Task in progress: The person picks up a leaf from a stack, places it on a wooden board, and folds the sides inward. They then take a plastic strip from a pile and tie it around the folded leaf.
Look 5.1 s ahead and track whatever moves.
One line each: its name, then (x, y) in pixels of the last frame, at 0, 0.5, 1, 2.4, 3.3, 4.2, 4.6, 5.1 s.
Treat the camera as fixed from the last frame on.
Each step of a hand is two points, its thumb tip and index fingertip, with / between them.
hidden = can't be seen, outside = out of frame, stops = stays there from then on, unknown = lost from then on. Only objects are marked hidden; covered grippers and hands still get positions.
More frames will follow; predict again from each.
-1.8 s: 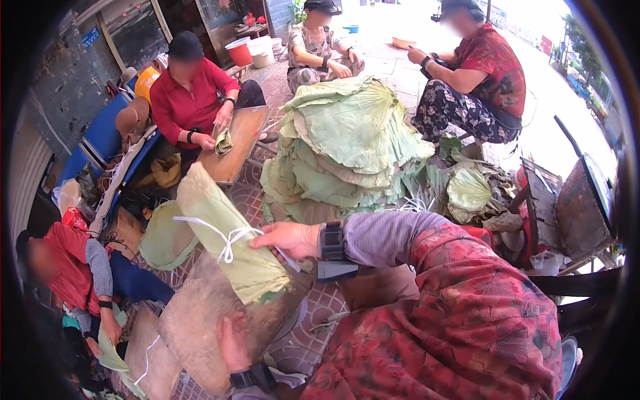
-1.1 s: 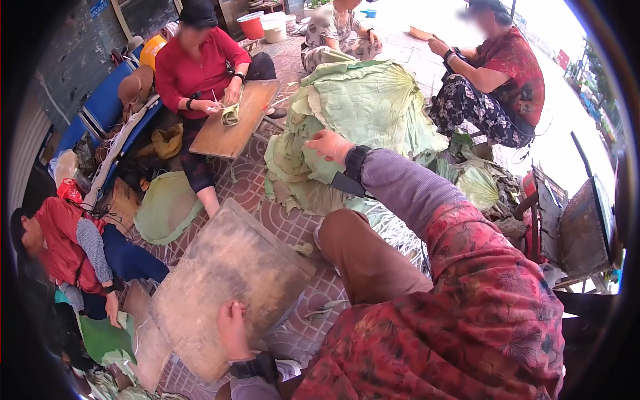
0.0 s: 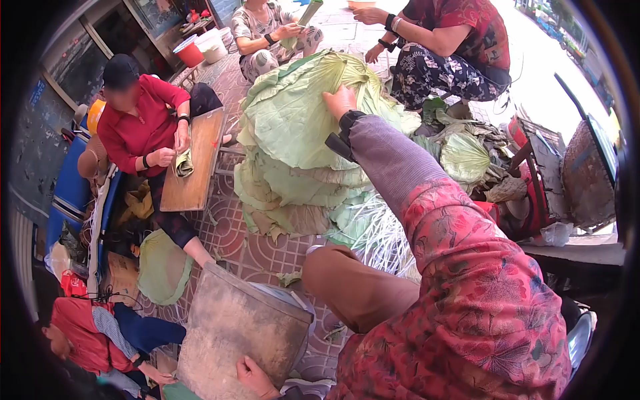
green lotus leaf with pale underside: (312, 108) (319, 108) (316, 110) (211, 364) (221, 331) (219, 333) (216, 347) (200, 379)
brownish dried lotus leaf: hidden hidden hidden (307, 110) (307, 110) (300, 108) (204, 253) (224, 331)
left hand: (246, 361)/(247, 361) (246, 362)/(247, 363) (247, 360)/(242, 360) (295, 378)/(292, 376) (277, 363)/(261, 356) (281, 361)/(264, 356) (285, 364)/(252, 360) (231, 372)/(226, 363)
right hand: (324, 96)/(337, 91) (332, 95)/(350, 97) (342, 79)/(358, 81) (266, 356)/(255, 367) (240, 333)/(236, 327) (344, 94)/(348, 96) (204, 285)/(200, 251) (210, 333)/(208, 326)

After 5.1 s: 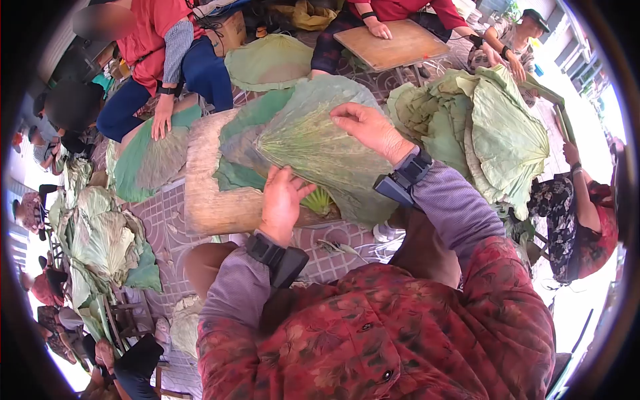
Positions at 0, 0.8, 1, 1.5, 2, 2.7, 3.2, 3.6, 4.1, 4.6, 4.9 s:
green lotus leaf with pale underside: (250, 140) (381, 168) (381, 168) (381, 168) hidden hidden (297, 135) (307, 135) (309, 134) (308, 135) (299, 146)
brownish dried lotus leaf: (330, 140) (310, 144) (310, 144) (311, 142) (299, 138) (308, 140) (271, 149) (273, 147) (273, 138) (264, 129) (268, 167)
left hand: (289, 169)/(293, 159) (255, 114)/(250, 114) (285, 163)/(274, 146) (303, 188)/(297, 163) (337, 192)/(334, 172) (347, 186)/(341, 174) (317, 187)/(314, 183) (255, 186)/(256, 189) (246, 160)/(249, 163) (249, 156)/(249, 158) (246, 175)/(257, 170)
right hand: (337, 125)/(334, 120) (378, 123)/(385, 106) (382, 133)/(376, 124) (389, 154)/(399, 186) (410, 122)/(389, 123) (382, 134)/(378, 121) (369, 168)/(361, 146) (338, 166)/(326, 151) (341, 170)/(326, 153) (340, 172)/(324, 155) (334, 186)/(321, 168)

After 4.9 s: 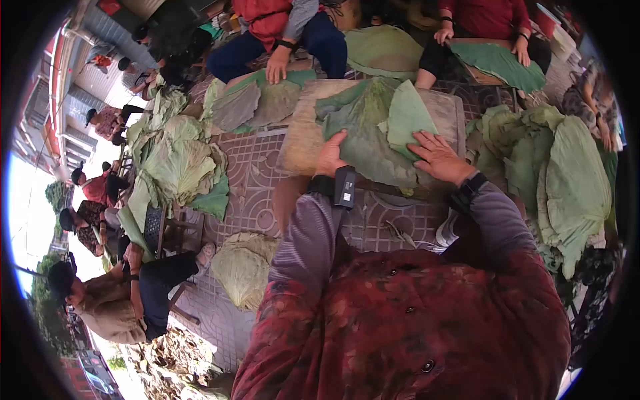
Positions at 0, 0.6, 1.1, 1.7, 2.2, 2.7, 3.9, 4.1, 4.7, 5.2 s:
green lotus leaf with pale underside: (400, 122) (401, 122) (407, 120) (414, 138) (407, 148) (400, 150) (403, 150) stops
brownish dried lotus leaf: (368, 135) (405, 180) (426, 152) (448, 119) (456, 133) (457, 140) (454, 138) (454, 138) (436, 128) hidden
left hand: (348, 133)/(359, 133) (392, 160)/(396, 143) (407, 172)/(405, 148) (403, 164)/(394, 156) (396, 174)/(401, 159) (365, 157)/(382, 143) (361, 151)/(376, 142) (363, 142)/(373, 134) (378, 136)/(377, 128) (400, 166)/(403, 161)
right hand: (419, 167)/(412, 149) (415, 168)/(410, 149) (413, 136)/(412, 116) (441, 159)/(436, 154) (433, 186)/(422, 168) (426, 184)/(415, 168) (430, 180)/(422, 172) (431, 180)/(422, 172) (428, 180)/(422, 173) (421, 171)/(418, 160)

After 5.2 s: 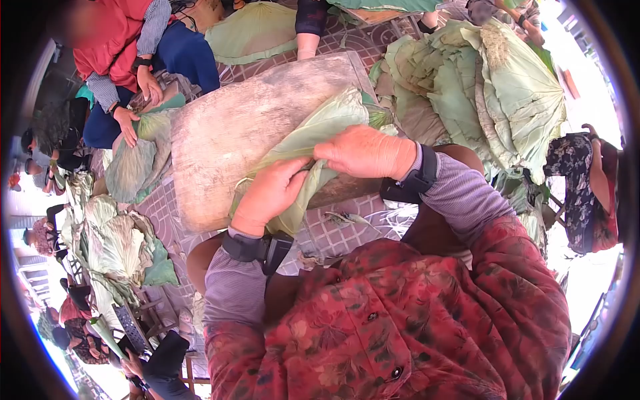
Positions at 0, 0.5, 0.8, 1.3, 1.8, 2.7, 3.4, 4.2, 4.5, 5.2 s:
green lotus leaf with pale underside: (305, 150) (301, 158) (301, 147) (302, 145) (308, 141) (286, 143) (286, 143) (309, 147) (284, 142) (253, 126)
white plastic strip: hidden hidden hidden hidden hidden hidden hidden (241, 133) (257, 161) (240, 185)
left hand: (306, 179)/(308, 168) (282, 157)/(287, 152) (274, 150)/(281, 149) (313, 192)/(299, 156) (270, 176)/(257, 157) (280, 154)/(275, 143) (275, 156)/(273, 144) (270, 169)/(288, 147) (270, 171)/(286, 153) (239, 142)/(234, 130)
right hand: (334, 170)/(327, 158) (308, 151)/(295, 133) (306, 157)/(288, 128) unknown

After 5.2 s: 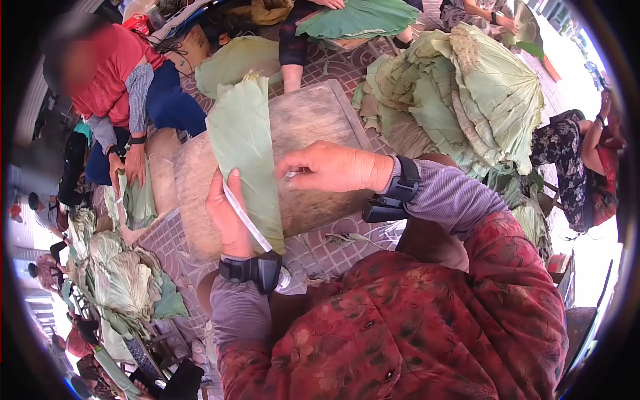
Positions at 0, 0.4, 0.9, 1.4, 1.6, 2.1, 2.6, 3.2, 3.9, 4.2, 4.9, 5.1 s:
green lotus leaf with pale underside: (250, 160) (265, 186) (269, 172) (271, 176) (280, 173) (278, 171) (274, 165) (281, 163) (282, 162) (284, 160) (287, 166) (287, 166)
white plastic strip: (243, 213) (268, 183) (278, 187) (260, 190) (259, 175) (236, 189) (296, 145) (275, 175) (294, 184) (294, 184) (290, 172) (290, 173)
left hand: (238, 175)/(233, 165) (288, 199)/(285, 188) (306, 206)/(305, 193) (272, 191)/(273, 186) (266, 185)/(278, 183) (218, 182)/(227, 186) (281, 169)/(283, 170) (293, 183)/(296, 179) (301, 175)/(295, 173) (299, 174)/(293, 172) (280, 170)/(286, 169) (274, 172)/(269, 166)
right hand: (295, 186)/(282, 176) (284, 183)/(274, 180) (291, 169)/(281, 162) (299, 216)/(302, 211) (290, 209)/(299, 203) (300, 181)/(304, 175) (303, 183)/(306, 174) (290, 154)/(287, 151) (281, 164)/(286, 166) (288, 161)/(286, 171) (301, 151)/(297, 156) (304, 157)/(302, 159)

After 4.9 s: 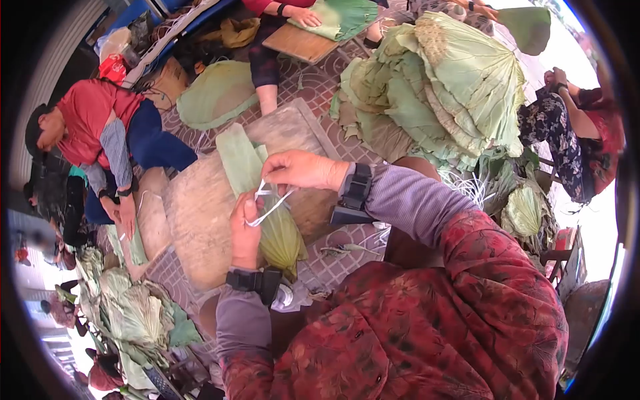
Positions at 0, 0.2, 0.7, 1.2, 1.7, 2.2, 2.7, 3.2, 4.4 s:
green lotus leaf with pale underside: (260, 200) (260, 200) (260, 200) (260, 200) (260, 200) (260, 200) (260, 200) (264, 201) (521, 17)
white plastic strip: (262, 202) (262, 203) (266, 224) (277, 217) (246, 200) (255, 212) (265, 202) (261, 198) (508, 11)
left hand: (251, 202)/(260, 199) (246, 205)/(242, 199) (252, 218)/(262, 224) (283, 215)/(283, 206) (266, 206)/(270, 205) (274, 215)/(274, 212) (263, 205)/(261, 199) (257, 201)/(257, 200) (275, 204)/(274, 203)
right hand: (267, 181)/(266, 185) (272, 186)/(272, 187) (299, 193)/(302, 189) (269, 203)/(259, 198) (292, 214)/(296, 208) (274, 203)/(268, 198) (271, 204)/(266, 195) (272, 190)/(270, 183) (532, 39)/(530, 36)

